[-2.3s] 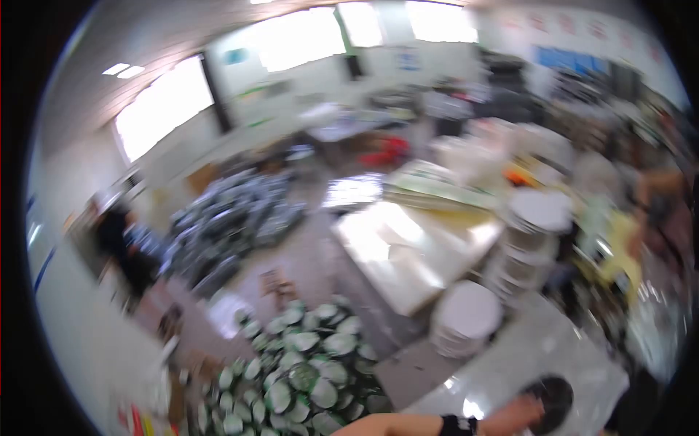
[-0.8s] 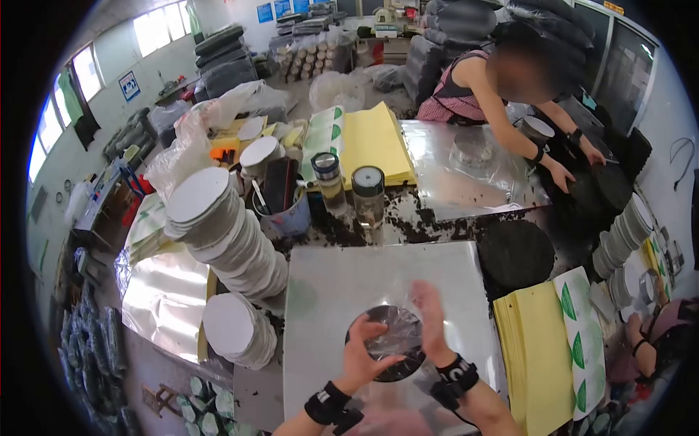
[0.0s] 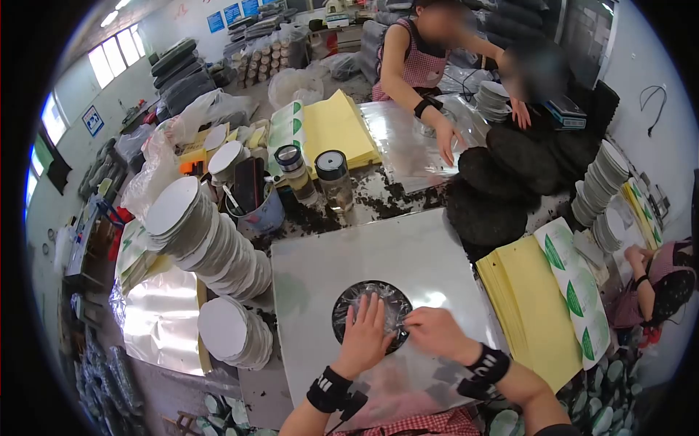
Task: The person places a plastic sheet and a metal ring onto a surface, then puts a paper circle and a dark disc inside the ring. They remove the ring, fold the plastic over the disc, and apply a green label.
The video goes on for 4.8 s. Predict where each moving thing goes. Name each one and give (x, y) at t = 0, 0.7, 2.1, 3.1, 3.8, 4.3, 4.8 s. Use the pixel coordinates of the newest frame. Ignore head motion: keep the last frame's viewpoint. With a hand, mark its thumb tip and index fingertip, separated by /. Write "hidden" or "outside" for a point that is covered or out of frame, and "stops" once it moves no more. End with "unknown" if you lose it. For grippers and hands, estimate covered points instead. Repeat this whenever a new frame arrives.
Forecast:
metal ring: (372, 317) (372, 317) (372, 317) (369, 371) (351, 390) (376, 322) (376, 322)
white paper circle: (223, 328) (223, 328) (223, 328) (223, 328) (223, 328) (223, 326) (317, 322)
round green and white label: (593, 332) (599, 332) (359, 314) hidden hidden hidden hidden
left hand: (393, 336)/(379, 301) (388, 333)/(387, 302) (332, 325)/(322, 305) (329, 423)/(326, 417) (316, 410)/(321, 405) (240, 352)/(233, 336) (324, 364)/(327, 358)
right hand: (407, 327)/(407, 322) (582, 356)/(589, 348) (358, 343)/(343, 310) (404, 395)/(400, 376) (387, 403)/(380, 382) (463, 402)/(453, 393) (519, 169)/(519, 158)

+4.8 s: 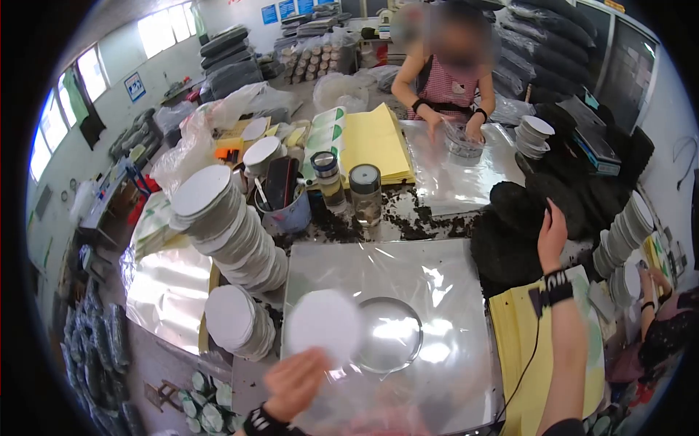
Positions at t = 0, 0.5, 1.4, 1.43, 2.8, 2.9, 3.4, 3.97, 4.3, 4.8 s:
dark disc: (510, 251) (385, 328) (382, 333) (382, 333) (376, 337) (378, 341) stops
round green and white label: (585, 344) (585, 344) (585, 344) (585, 344) (585, 344) (585, 344) (585, 344) (585, 344) (588, 341) (636, 354)
left hand: (320, 370)/(325, 365) (372, 357)/(363, 327) (376, 369)/(373, 336) (375, 380)/(371, 351) (374, 359)/(361, 336) (351, 340)/(326, 313) (372, 351)/(346, 318) (393, 370)/(384, 333) (392, 364)/(386, 332) (389, 351)/(389, 326)
right hand: (548, 212)/(549, 201) (414, 332)/(431, 300) (391, 337)/(391, 309) (392, 340)/(391, 309) (380, 340)/(379, 316) (381, 342)/(374, 326) (381, 351)/(367, 340) (398, 356)/(400, 349) (569, 363)/(573, 355) (637, 368)/(640, 369)

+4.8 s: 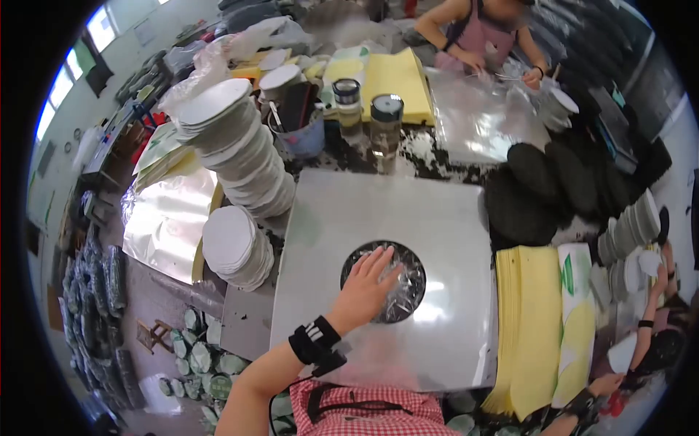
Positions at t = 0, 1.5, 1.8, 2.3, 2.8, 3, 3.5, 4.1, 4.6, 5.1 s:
metal ring: (383, 282) (387, 322) (368, 312) (360, 363) (369, 305) (387, 273) stops
dark disc: (383, 282) (317, 341) hidden hidden hidden hidden hidden hidden hidden hidden
dark disc: (522, 213) (522, 213) (522, 213) (522, 213) (522, 213) (522, 213) (522, 210) (532, 230) (388, 267) (387, 271)
clear plastic sheet: (386, 282) (317, 341) hidden hidden hidden hidden hidden hidden hidden hidden
round green and white label: (623, 354) (317, 341) hidden hidden hidden hidden hidden hidden hidden hidden
left hand: (392, 289)/(396, 261) (346, 321)/(348, 293) (302, 332)/(297, 328) (300, 370)/(298, 361) (301, 360)/(307, 353) (298, 330)/(302, 317) (248, 268)/(239, 253) (247, 267)/(244, 261) (363, 337)/(379, 328) (376, 276)/(377, 251)
right hand: (621, 369)/(623, 372) (344, 328)/(342, 305) (401, 290)/(403, 276) (392, 392)/(387, 372) (377, 350)/(383, 327) (399, 342)/(405, 320) (498, 241)/(507, 213) (552, 256)/(548, 245) (396, 319)/(391, 290) (396, 264)/(399, 250)

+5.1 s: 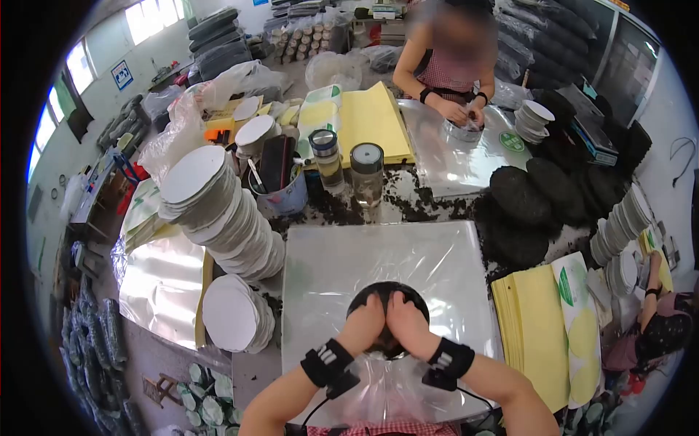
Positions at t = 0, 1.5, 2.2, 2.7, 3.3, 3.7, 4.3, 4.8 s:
clear plastic sheet: (386, 323) (406, 316) (382, 311) (391, 321) (391, 324) stops
round green and white label: (571, 279) (571, 279) (571, 279) (571, 279) (571, 279) (571, 279) (412, 335) (388, 330)
left hand: (377, 325)/(375, 301) (393, 348)/(378, 335) (384, 333)/(369, 318) (384, 334)/(382, 314) (399, 343)/(393, 309) (402, 344)/(394, 312) (398, 344)/(396, 315) (363, 332)/(364, 307)
right hand: (395, 311)/(396, 297) (413, 355)/(440, 307) (384, 311)/(374, 293) (396, 333)/(401, 316) (404, 335)/(401, 329) (524, 300)/(526, 294) (410, 361)/(419, 354) (371, 336)/(371, 301)

